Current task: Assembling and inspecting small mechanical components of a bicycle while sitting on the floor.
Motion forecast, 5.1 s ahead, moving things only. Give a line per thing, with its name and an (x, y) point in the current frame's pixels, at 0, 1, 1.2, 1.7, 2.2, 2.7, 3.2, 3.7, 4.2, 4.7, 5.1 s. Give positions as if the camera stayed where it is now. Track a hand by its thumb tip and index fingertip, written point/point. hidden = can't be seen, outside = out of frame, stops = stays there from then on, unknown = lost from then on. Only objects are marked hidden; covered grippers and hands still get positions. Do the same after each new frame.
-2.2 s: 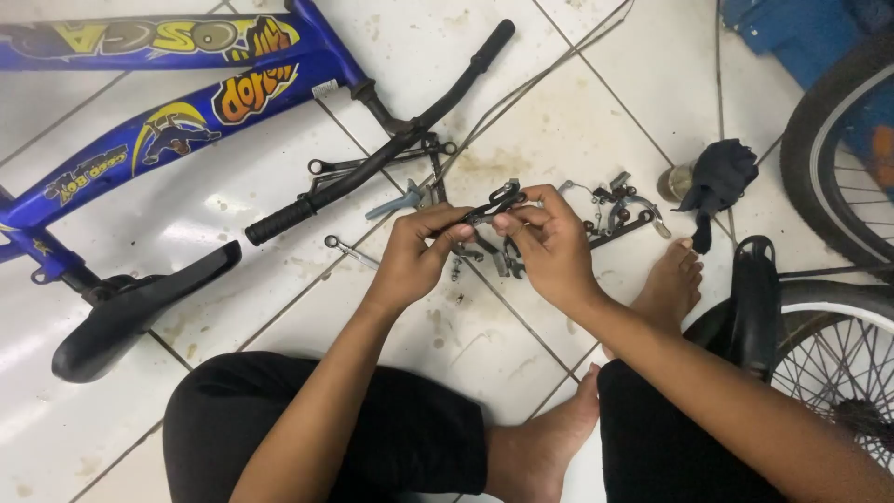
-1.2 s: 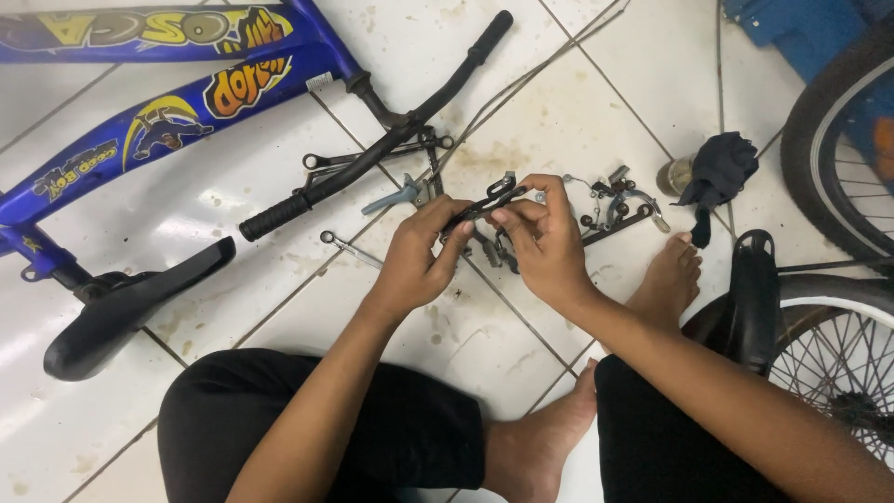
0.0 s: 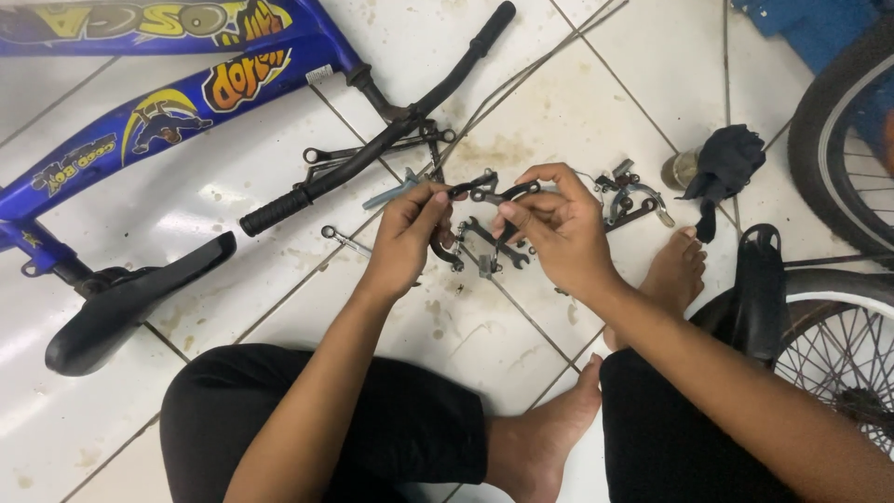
black Y-shaped brake caliper arm: (514, 193) (496, 239) (497, 236) (520, 201) (517, 197) (524, 193) (529, 196) (508, 211) (505, 211) (500, 214) (491, 210)
black C-shaped brake caliper arm: (458, 190) (457, 214) (453, 217) (447, 192) (456, 189) (462, 172) (461, 183) (445, 212) (446, 213) (445, 215) (436, 212)
left hand: (441, 195)/(463, 201) (452, 198)/(468, 194) (448, 196)/(463, 199) (441, 188)/(454, 195) (440, 189)/(456, 181) (440, 182)/(473, 180) (467, 213)/(468, 178) (469, 204)/(480, 202) (467, 200)/(484, 199) (460, 197)/(481, 204) (471, 208)/(474, 205)
right hand: (502, 206)/(514, 184) (480, 242)/(476, 217) (484, 241)/(480, 218) (502, 205)/(508, 195) (499, 198)/(506, 199) (504, 196)/(513, 193) (513, 202)/(519, 198) (489, 220)/(491, 212) (490, 216)/(484, 212) (488, 219)/(482, 212) (482, 215)/(475, 209)

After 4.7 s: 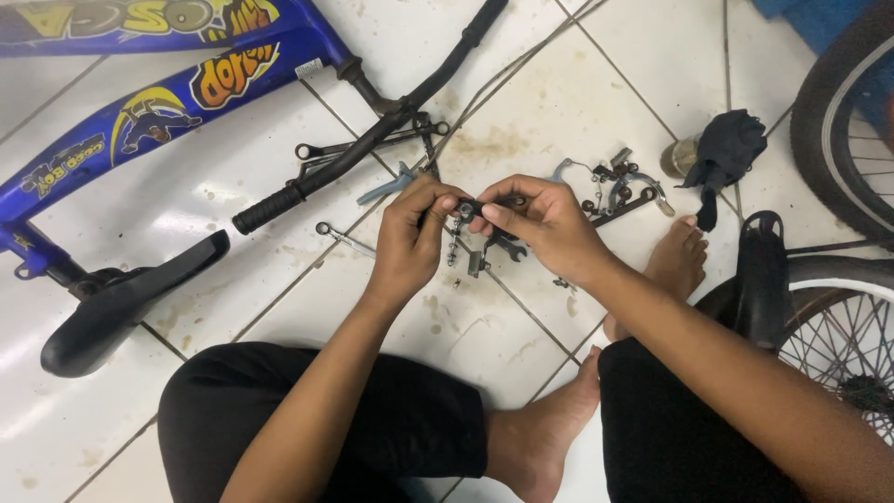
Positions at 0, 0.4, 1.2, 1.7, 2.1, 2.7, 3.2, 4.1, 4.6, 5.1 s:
black Y-shaped brake caliper arm: (492, 207) (482, 203) (422, 177) (459, 204) (482, 218) (483, 219) (456, 199) (422, 208) (436, 183) (436, 183)
black C-shaped brake caliper arm: (436, 208) (423, 205) (366, 175) (422, 207) (464, 222) (462, 221) (427, 206) (411, 236) (384, 208) (384, 208)
thin wire brake spring: (599, 187) (599, 187) (599, 187) (599, 187) (588, 209) (576, 198) (588, 160) (509, 207) (511, 219) (542, 196)
silver pivot bolt with nuts and washers: (454, 245) (454, 245) (454, 245) (454, 245) (454, 245) (454, 245) (454, 245) (454, 245) (463, 245) (470, 214)
left hand: (451, 190)/(472, 197) (461, 200)/(465, 198) (393, 169)/(395, 167) (429, 195)/(433, 195) (450, 213)/(456, 215) (451, 211)/(457, 216) (427, 188)/(433, 194) (409, 194)/(401, 193) (459, 251)/(469, 234) (460, 214)/(462, 213)
right hand: (480, 212)/(474, 205) (474, 208)/(467, 202) (451, 242)/(474, 245) (539, 214)/(539, 206) (580, 216)/(580, 194) (578, 208)/(575, 199) (590, 175)/(584, 162) (518, 217)/(512, 196) (518, 227)/(510, 212) (550, 208)/(544, 191)

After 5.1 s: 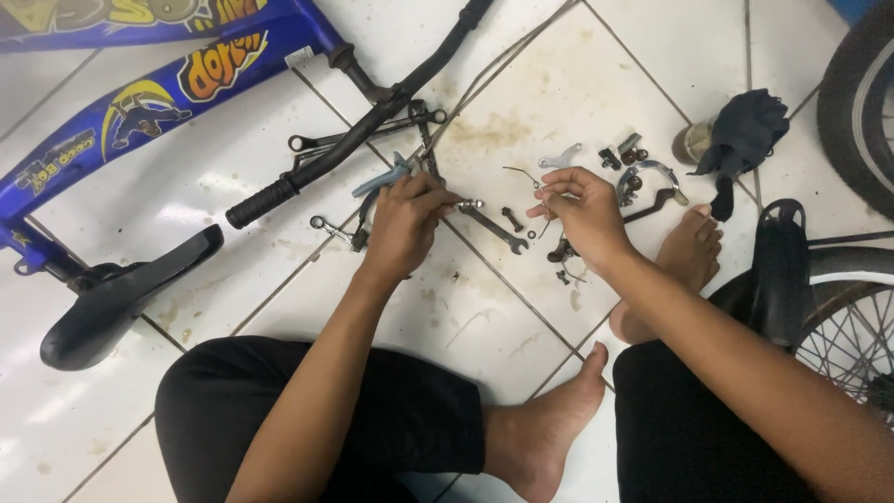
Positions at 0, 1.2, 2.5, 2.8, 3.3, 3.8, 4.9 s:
thin wire brake spring: (538, 187) (507, 194) (501, 196) stops
silver pivot bolt with nuts and washers: (467, 205) (489, 196) stops
left hand: (453, 206)/(456, 205) (465, 208)/(475, 182) (475, 209)/(469, 201) stops
right hand: (549, 199)/(543, 182) (517, 194)/(514, 186) stops

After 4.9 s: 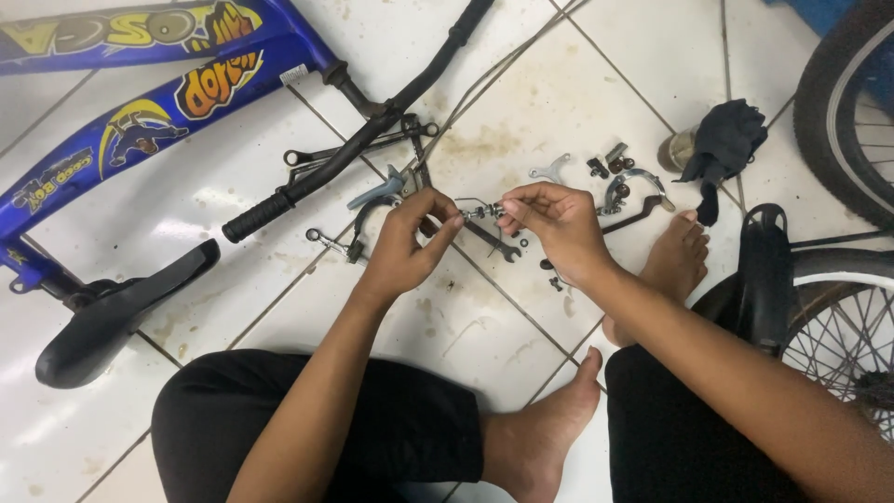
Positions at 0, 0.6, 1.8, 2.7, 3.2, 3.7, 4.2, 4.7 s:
left hand: (463, 217)/(460, 215) (461, 210)/(459, 217) (466, 223)/(468, 208) (463, 217)/(461, 196) (462, 220)/(462, 204) (462, 221)/(462, 202) (460, 214)/(458, 202) (459, 215)/(459, 212)
right hand: (503, 203)/(502, 199) (500, 207)/(501, 197) (495, 212)/(500, 202) (494, 213)/(495, 200) (494, 210)/(497, 202) (496, 209)/(499, 202) (490, 220)/(493, 200) (488, 230)/(490, 201)

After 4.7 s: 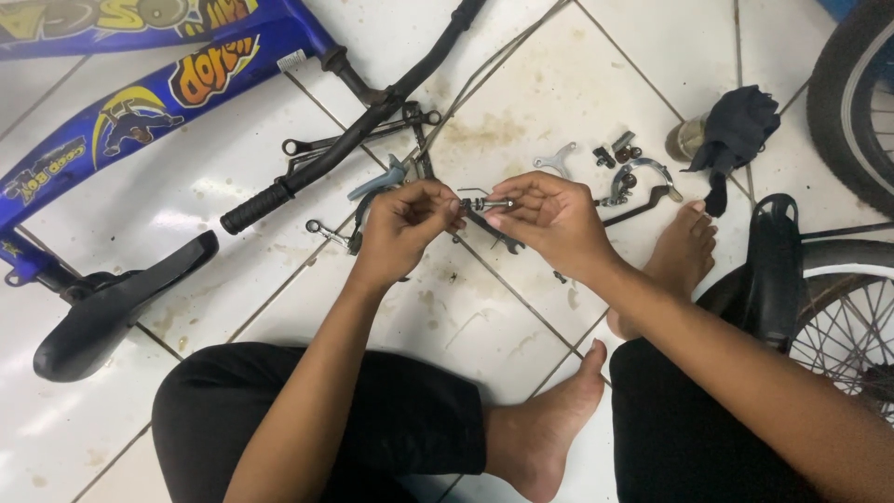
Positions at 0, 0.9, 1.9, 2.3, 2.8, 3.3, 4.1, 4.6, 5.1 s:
silver pivot bolt with nuts and washers: (487, 204) (498, 209) (501, 206) (507, 202) (497, 212) (498, 210) stops
left hand: (461, 205)/(462, 202) (455, 199)/(459, 227) (451, 234)/(456, 229) (436, 203)/(446, 190) (468, 214)/(470, 206) (460, 203)/(467, 210) (465, 205)/(474, 202) (463, 203)/(467, 218) (473, 220)/(473, 178)

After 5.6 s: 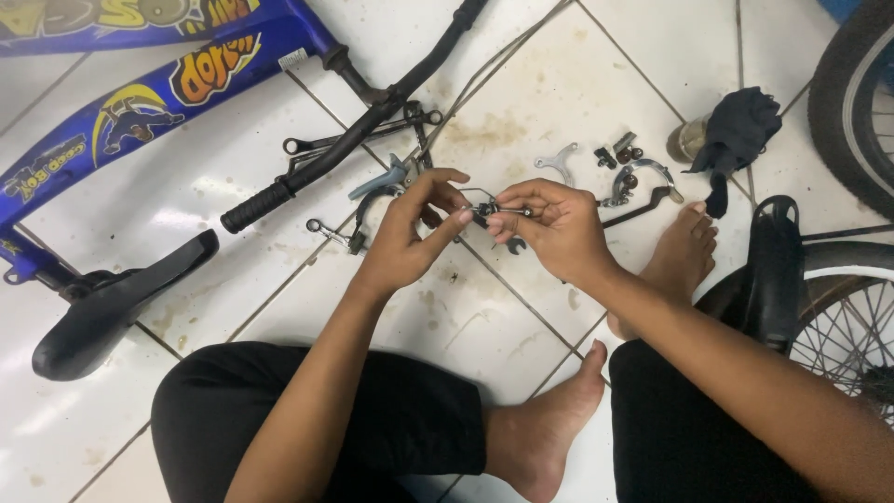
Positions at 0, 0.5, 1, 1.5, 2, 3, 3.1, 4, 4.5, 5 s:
silver pivot bolt with nuts and washers: (500, 210) (496, 215) (500, 212) (497, 210) (492, 211) (507, 202) (506, 203) (458, 186) (450, 195) (438, 197)
left hand: (472, 215)/(467, 182) (452, 190)/(465, 217) (470, 210)/(466, 217) (455, 204)/(467, 186) (471, 208)/(468, 214) (457, 230)/(457, 220) (461, 229)/(460, 212) (440, 190)/(442, 176) (451, 190)/(455, 181) (428, 180)/(441, 178)
right hand: (492, 220)/(496, 201) (489, 225)/(493, 208) (490, 222)/(496, 204) (492, 218)/(496, 203) (489, 221)/(492, 203) (503, 211)/(509, 194) (502, 213)/(508, 196) (508, 229)/(510, 203) (506, 230)/(510, 229) (510, 223)/(513, 218)

